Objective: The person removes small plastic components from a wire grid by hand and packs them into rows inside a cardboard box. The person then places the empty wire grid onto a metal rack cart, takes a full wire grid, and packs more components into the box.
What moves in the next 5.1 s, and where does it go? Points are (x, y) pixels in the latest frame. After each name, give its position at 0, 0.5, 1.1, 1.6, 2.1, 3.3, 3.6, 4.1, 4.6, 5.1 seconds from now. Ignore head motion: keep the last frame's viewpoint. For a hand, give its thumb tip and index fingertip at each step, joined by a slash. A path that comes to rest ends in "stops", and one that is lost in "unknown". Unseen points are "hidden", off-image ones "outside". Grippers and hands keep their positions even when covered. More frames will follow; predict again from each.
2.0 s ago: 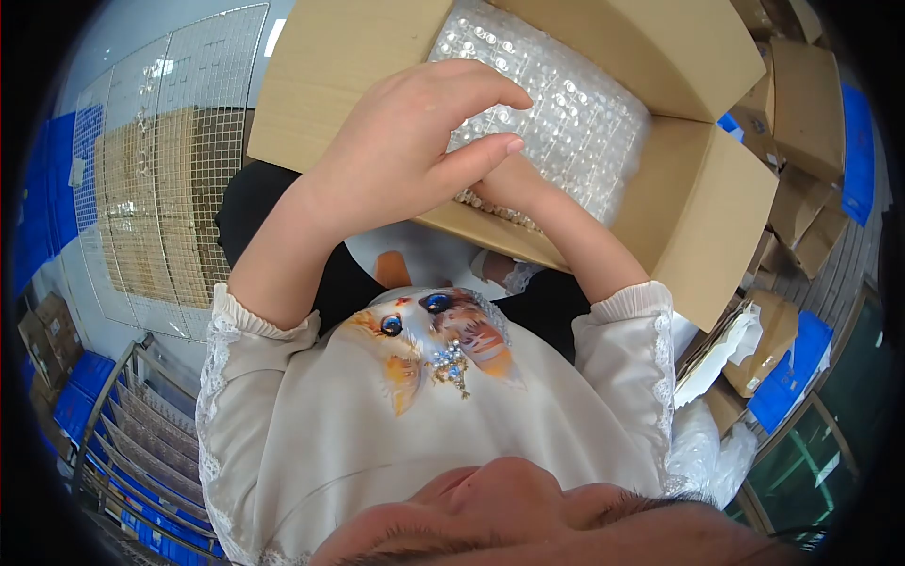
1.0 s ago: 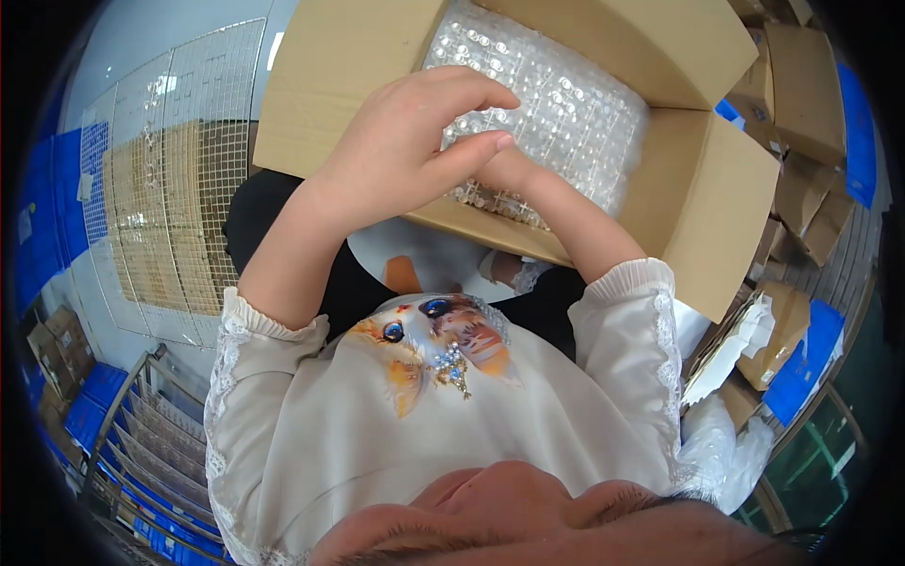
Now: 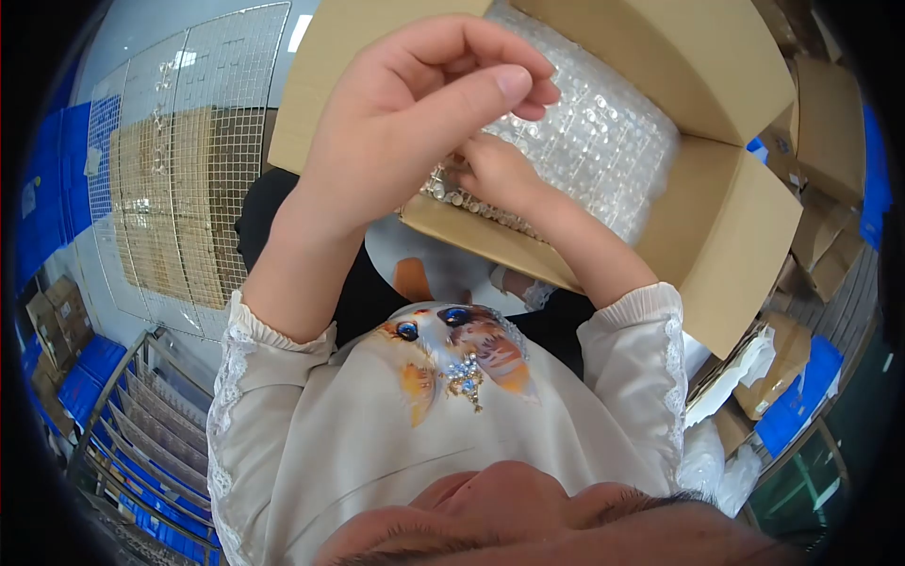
small shiny plastic component: hidden hidden (99, 219) (132, 182) (143, 313) (237, 473) outside (383, 374) (373, 272) (407, 229)
small shiny plastic component: hidden hidden (154, 124) (154, 124) (154, 124) (180, 137) (413, 227) (441, 146) (446, 149) (463, 140)
left hand: (522, 80)/(552, 71) (519, 84)/(555, 76) (233, 107)/(226, 70) (156, 173)/(148, 175) (218, 220)/(210, 212) (192, 171)/(179, 125) (369, 264)/(414, 219) (436, 149)/(456, 115) (438, 161)/(459, 125) (457, 174)/(467, 118)
right hand: (463, 175)/(453, 165) (452, 173)/(444, 161) (448, 191)/(434, 172) (332, 259)/(321, 253) (263, 210)/(252, 196) (363, 272)/(361, 264) (431, 318)/(457, 335) (491, 203)/(500, 191) (475, 156)/(485, 144) (488, 153)/(492, 131)

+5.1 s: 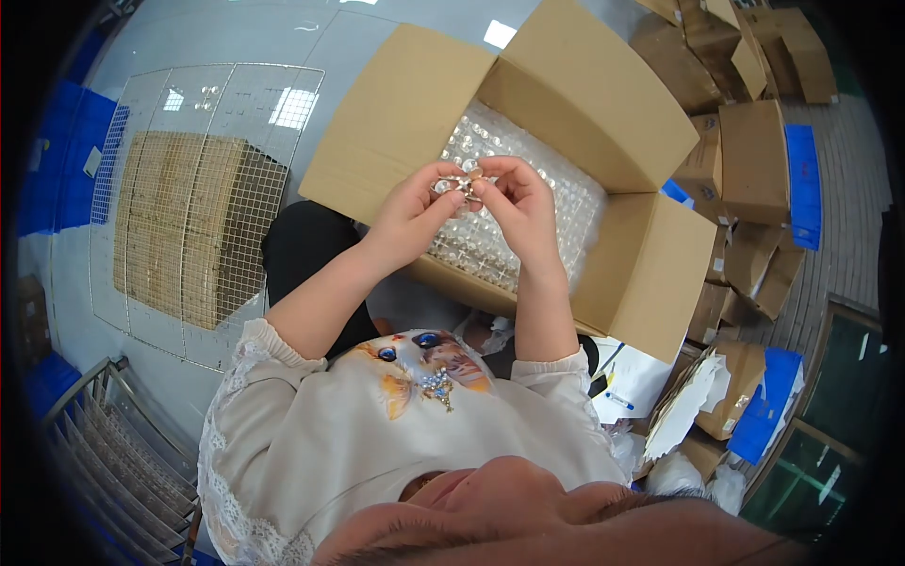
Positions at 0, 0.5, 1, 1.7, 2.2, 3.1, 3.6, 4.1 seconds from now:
small shiny plastic component: (465, 187) (449, 194) (433, 194) (432, 204) hidden hidden hidden hidden
small shiny plastic component: (460, 184) (445, 197) (429, 198) (437, 205) hidden hidden hidden hidden
small shiny plastic component: (206, 98) (206, 98) (206, 98) (206, 98) (207, 100) (416, 216) (445, 223) (521, 197)
left hand: (457, 202)/(464, 170) (409, 145)/(411, 120) (407, 149)/(417, 130) (323, 135)/(317, 99) (206, 112)/(197, 102) (386, 225)/(391, 208) (421, 239)/(430, 215) (190, 351)/(164, 351)
right hand: (476, 190)/(479, 177) (451, 189)/(450, 184) (433, 198)/(432, 194) (440, 199)/(441, 190) (465, 208)/(462, 196) (449, 222)/(445, 203) (458, 225)/(451, 207) (519, 200)/(526, 183)

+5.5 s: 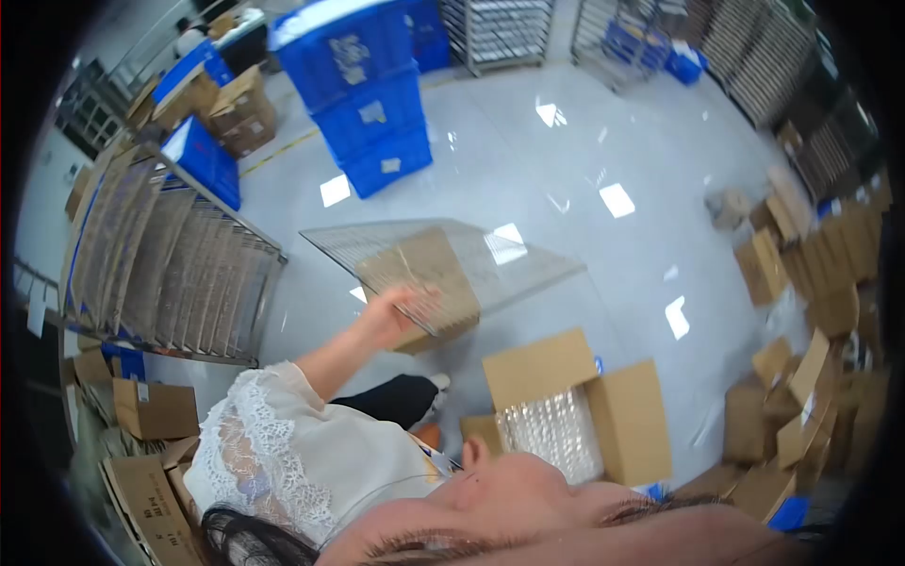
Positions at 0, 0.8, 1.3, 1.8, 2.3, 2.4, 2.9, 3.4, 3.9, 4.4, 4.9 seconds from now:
empty wire grid tray: (441, 269) (315, 267) (230, 303) (234, 289) (223, 306) (225, 303) (233, 304) (211, 281) (196, 277) (193, 268) (192, 268)
left hand: (409, 297)/(429, 288) (205, 389)/(236, 377) (178, 419)/(187, 422) (181, 414)/(191, 424) (196, 410)/(207, 419) (203, 407)/(214, 416) (213, 406)/(223, 412) (184, 361)/(189, 364) (168, 343)/(160, 350) (170, 324)/(158, 307) (169, 324)/(158, 306)
right hand: (458, 453)/(465, 442) (351, 299)/(354, 252) (223, 244)/(228, 227) (216, 215)/(226, 208) (248, 229)/(249, 229) (252, 225)/(251, 225) (260, 221)/(261, 220) (222, 193)/(217, 184) (190, 274)/(204, 273) (174, 262)/(184, 265) (176, 264)/(183, 267)

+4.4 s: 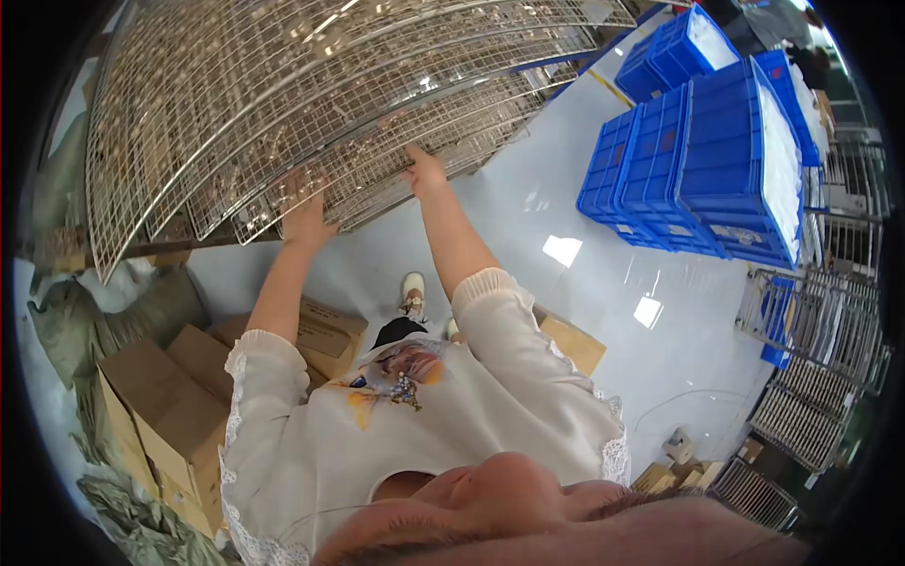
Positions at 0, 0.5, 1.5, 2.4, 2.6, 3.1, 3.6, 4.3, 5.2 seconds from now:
right hand: (411, 142)/(417, 151) (420, 166)/(420, 166) unknown

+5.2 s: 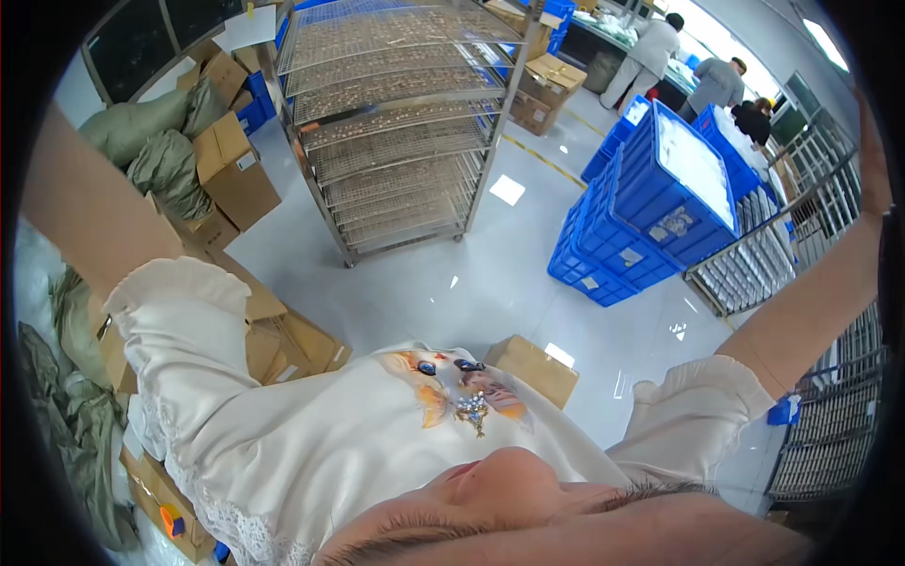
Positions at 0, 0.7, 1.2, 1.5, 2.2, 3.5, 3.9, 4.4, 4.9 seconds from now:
wire grid tray with shiny components: hidden (663, 338) (622, 375) (562, 383) (532, 379) stops
orange stool: hidden hidden hidden (405, 436) (405, 436) (392, 466) (419, 481) (432, 497) hidden

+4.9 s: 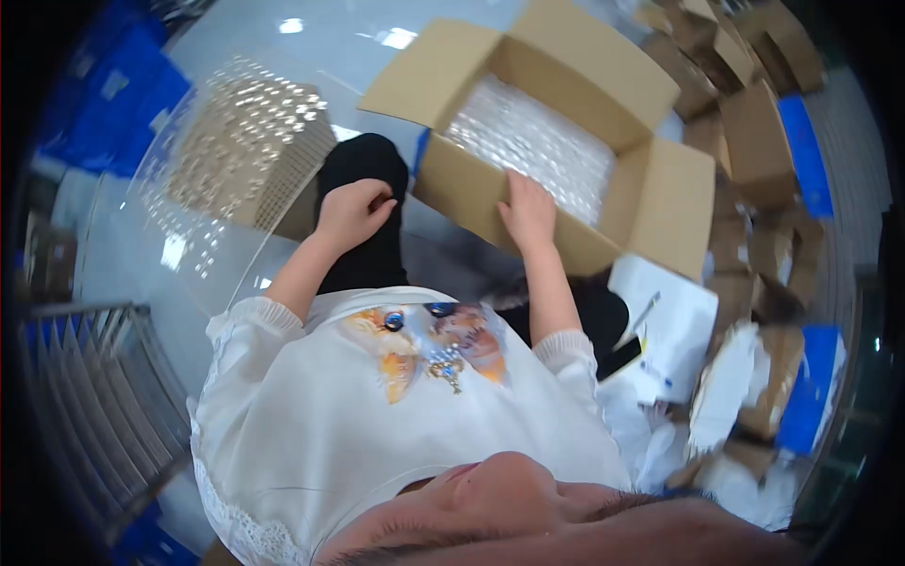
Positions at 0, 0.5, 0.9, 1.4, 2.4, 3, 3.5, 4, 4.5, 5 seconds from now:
small shiny plastic component: (526, 142) (526, 142) (526, 142) (519, 146) (493, 104) (481, 148) (478, 145) hidden hidden hidden
small shiny plastic component: hidden (298, 104) (308, 94) (389, 49) (490, 101) (479, 146) (476, 143) hidden hidden hidden
left hand: (386, 205)/(383, 200) (301, 118)/(296, 114) (309, 115)/(308, 106) (392, 53)/(391, 42) (491, 113)/(498, 92) (466, 70)/(462, 63) (474, 77)/(476, 66) (476, 83)/(480, 69) (477, 87)/(482, 75) (370, 52)/(372, 46)
right hand: (507, 205)/(511, 172) (496, 195)/(499, 167) (531, 148)/(533, 138) (525, 150)/(525, 139) (500, 98)/(501, 92) (487, 145)/(489, 144) (487, 140)/(490, 138) (479, 147)/(482, 147) (476, 144)/(479, 144) (479, 126)/(477, 117)

